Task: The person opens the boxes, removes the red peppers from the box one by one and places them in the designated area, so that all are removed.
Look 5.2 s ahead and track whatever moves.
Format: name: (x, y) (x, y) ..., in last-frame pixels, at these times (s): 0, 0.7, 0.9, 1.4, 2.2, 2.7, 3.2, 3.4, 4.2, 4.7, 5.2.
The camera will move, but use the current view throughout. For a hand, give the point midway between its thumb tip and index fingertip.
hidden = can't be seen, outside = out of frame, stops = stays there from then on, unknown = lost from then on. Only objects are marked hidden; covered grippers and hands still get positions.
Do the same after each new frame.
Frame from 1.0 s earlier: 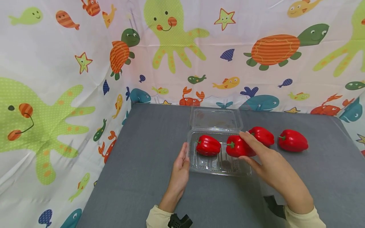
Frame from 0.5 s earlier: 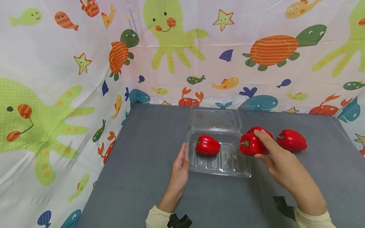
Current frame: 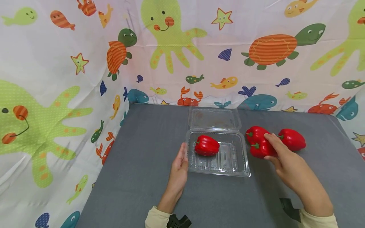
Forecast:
red bell pepper: (265, 148) (266, 153) (265, 155) (265, 157) stops
right hand: (265, 147) (264, 153) (264, 154) (263, 155) (263, 155) (249, 146) (227, 141) (219, 142) (207, 144) stops

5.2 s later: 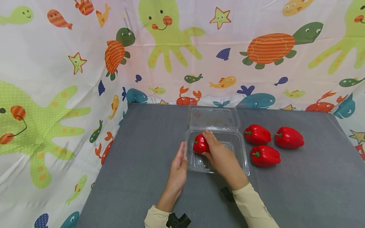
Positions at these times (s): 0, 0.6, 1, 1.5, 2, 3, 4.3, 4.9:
red bell pepper: (205, 144) (206, 146) (209, 141) (217, 136) (231, 134) (261, 136) (298, 147) (299, 154)
right hand: (204, 144) (206, 144) (210, 141) (219, 137) (232, 134) (267, 137) (302, 147) (303, 153)

